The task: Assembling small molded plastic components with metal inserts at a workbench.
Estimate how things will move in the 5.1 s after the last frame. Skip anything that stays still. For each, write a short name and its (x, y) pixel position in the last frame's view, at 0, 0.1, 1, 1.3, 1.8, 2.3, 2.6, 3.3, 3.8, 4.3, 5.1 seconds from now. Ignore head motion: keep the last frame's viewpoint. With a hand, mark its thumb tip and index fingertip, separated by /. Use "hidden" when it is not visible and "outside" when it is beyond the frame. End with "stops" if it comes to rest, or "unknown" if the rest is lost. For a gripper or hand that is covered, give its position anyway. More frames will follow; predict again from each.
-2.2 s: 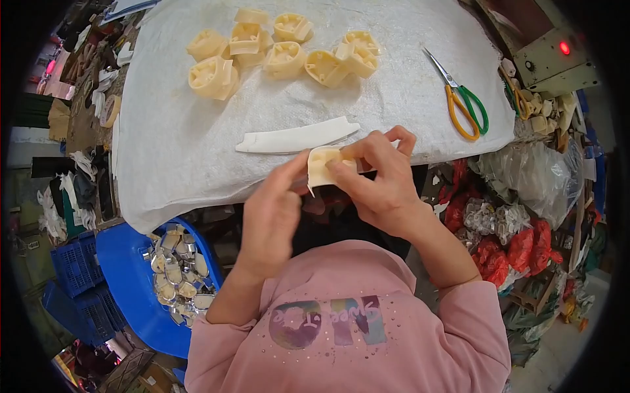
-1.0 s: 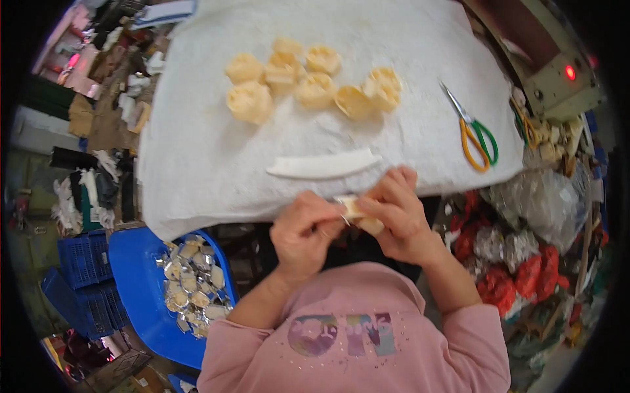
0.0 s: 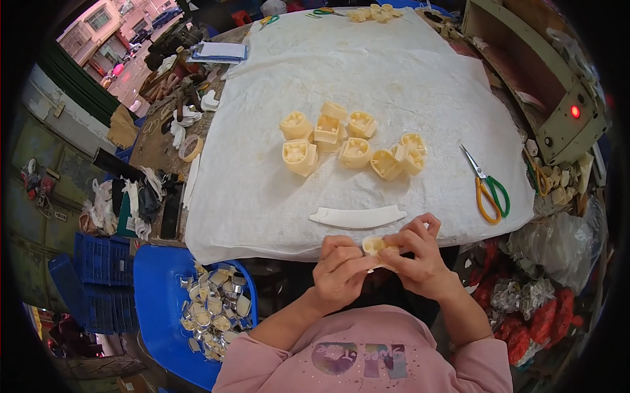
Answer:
cream plastic heel with silver wrap: (373, 247) (369, 242) (381, 246) (379, 247) (378, 249) (378, 247) (380, 249) (391, 264) (385, 250) (380, 257) (368, 263)
left hand: (371, 259)/(375, 259) (363, 254)/(369, 252) (375, 264)/(375, 263) (375, 264)/(376, 261) (368, 254)/(361, 254) (371, 254)/(368, 252) (373, 248)/(369, 244) (386, 257)/(381, 251) (384, 259)/(377, 257) (363, 242)/(382, 216) (363, 246)/(373, 226)
right hand: (388, 268)/(381, 254) (385, 266)/(375, 248) (413, 245)/(395, 237) (400, 246)/(386, 241) (390, 234)/(385, 224) (384, 234)/(378, 210) (387, 246)/(387, 234) (393, 239)/(397, 240) (393, 248)/(382, 223) (380, 273)/(401, 226) (367, 276)/(382, 237)

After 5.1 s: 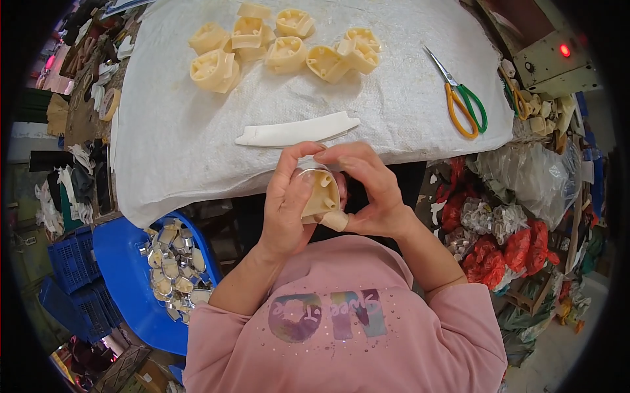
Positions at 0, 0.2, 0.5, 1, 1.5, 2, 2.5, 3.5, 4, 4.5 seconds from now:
cream plastic heel with silver wrap: (318, 195) (326, 194) (332, 203) (316, 180) (319, 179) (316, 170) (311, 165) (333, 173) stops
left hand: (306, 173)/(321, 143) (313, 177)/(324, 135) (300, 165)/(316, 136) (288, 153)/(297, 131) (296, 162)/(308, 141) (315, 183)/(306, 131) (252, 147)/(302, 123) (322, 191)/(323, 143) (331, 194)/(330, 151) (337, 185)/(337, 141)
right hand: (320, 211)/(331, 158) (332, 190)/(326, 150) (320, 168)/(312, 172) (328, 184)/(311, 144) (335, 172)/(318, 143) (340, 173)/(317, 139) (352, 147)/(351, 109) (348, 127)/(343, 138) (353, 147)/(339, 154) (355, 145)/(333, 141)

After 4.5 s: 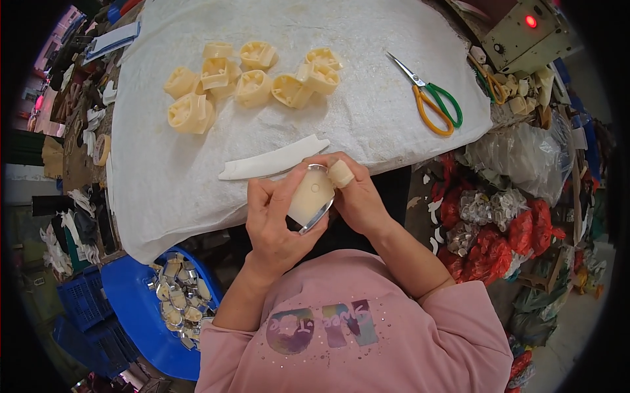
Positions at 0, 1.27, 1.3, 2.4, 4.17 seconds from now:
cream plastic heel with silver wrap: (310, 197) (272, 176) (273, 175) (306, 175) (351, 143)
scissors with green and yellow handles: (425, 92) (425, 92) (425, 92) (439, 96) (433, 128)
left hand: (314, 206)/(302, 168) (245, 179)/(287, 146) (243, 178)/(286, 145) (306, 194)/(294, 149) (348, 160)/(346, 128)
right hand: (324, 167)/(304, 166) (363, 156)/(357, 128) (372, 151)/(367, 125) (445, 120)/(452, 98) (436, 143)/(426, 110)

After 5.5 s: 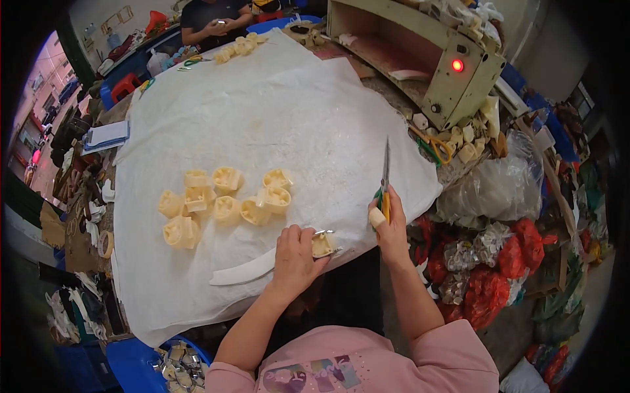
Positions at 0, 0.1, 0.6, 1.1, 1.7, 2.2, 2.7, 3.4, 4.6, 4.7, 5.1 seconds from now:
cream plastic heel with silver wrap: (322, 244) (323, 244) (231, 285) hidden hidden hidden hidden hidden hidden hidden hidden
scissors with green and yellow handles: (384, 192) (384, 181) (356, 181) stops
curved silver strip with white backing: (250, 269) (250, 269) (250, 269) (250, 269) (250, 269) (250, 269) (250, 269) (237, 270) (247, 259) (275, 229) (352, 195)
left hand: (324, 256)/(314, 233) (325, 256)/(316, 233) (244, 296)/(221, 278) (170, 372)/(157, 385) (162, 379)/(149, 390) (143, 345)/(129, 339) (214, 299)/(209, 289) (218, 295)/(217, 287) (247, 292)/(250, 279) stops
right hand: (374, 210)/(381, 184) (370, 201)/(383, 175) (358, 199)/(363, 180) unknown

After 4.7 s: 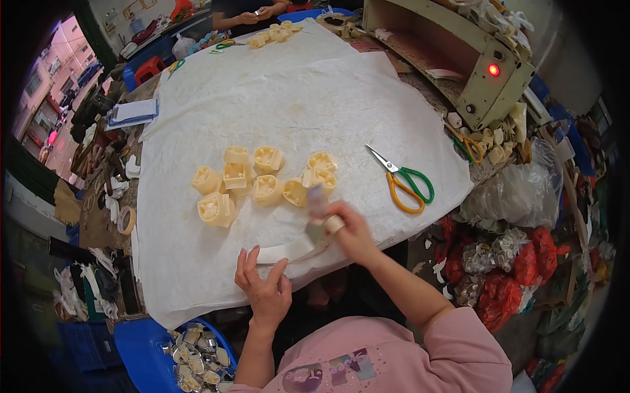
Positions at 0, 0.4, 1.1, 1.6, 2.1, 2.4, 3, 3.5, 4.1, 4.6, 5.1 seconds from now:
curved silver strip with white backing: (317, 214) (400, 185) (282, 258) (258, 248) (266, 225) (269, 197) (285, 180) (274, 201) (272, 249) (278, 266) (273, 278)
cream plastic heel block: (323, 180) (323, 180) (323, 180) (323, 180) (323, 177) (324, 177) (338, 182) (353, 195) (369, 207) (300, 280) (297, 287)
left hand: (279, 278)/(284, 264) (282, 277)/(286, 261) (284, 266)/(302, 253) (237, 256)/(249, 234) (254, 234)/(271, 215) (261, 207)/(275, 187) (283, 184)/(287, 165) (266, 206)/(278, 187) (256, 253)/(270, 232) (270, 269)/(289, 246) (271, 279)/(290, 255)
right hand: (329, 225)/(325, 215) (412, 191)/(411, 183) (305, 277)/(294, 266) (347, 200)/(343, 176) (324, 196)/(307, 175) (324, 194)/(310, 172) (347, 200)/(343, 176) (355, 208)/(348, 202) (381, 216)/(371, 196) (312, 280)/(317, 262) (313, 278)/(313, 274)

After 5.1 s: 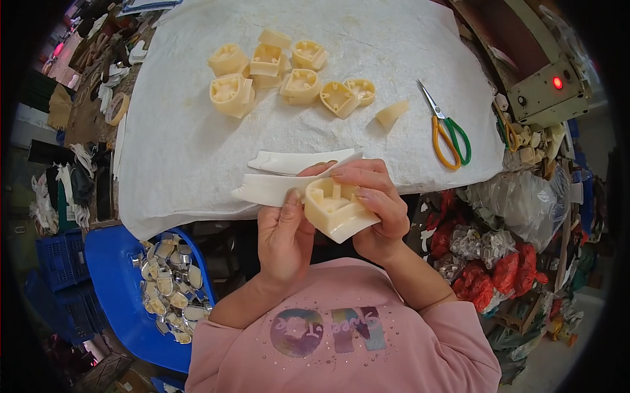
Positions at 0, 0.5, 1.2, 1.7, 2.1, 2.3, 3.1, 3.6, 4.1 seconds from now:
curved silver strip with white backing: (290, 190) (289, 192) (308, 183) (320, 189) (326, 188) (325, 187) (324, 205) (325, 206) (333, 217)
cream plastic heel block: (336, 207) (330, 203) (337, 189) (332, 195) (335, 194) (337, 193) (335, 213) (337, 213) (341, 225)
left hand: (290, 190)/(319, 165) (287, 192)/(313, 165) (295, 186)/(310, 170) (300, 196)/(311, 187) (318, 205)/(316, 184) (301, 203)/(315, 176) (326, 209)/(340, 201) (329, 226)/(321, 213) (338, 222)/(321, 221)
right hand: (344, 201)/(358, 194) (338, 200)/(345, 186) (343, 213)/(336, 194) (349, 214)/(335, 203) (345, 212)/(336, 201) (343, 209)/(335, 195) (345, 227)/(337, 217) (349, 224)/(339, 210) (350, 234)/(335, 223)

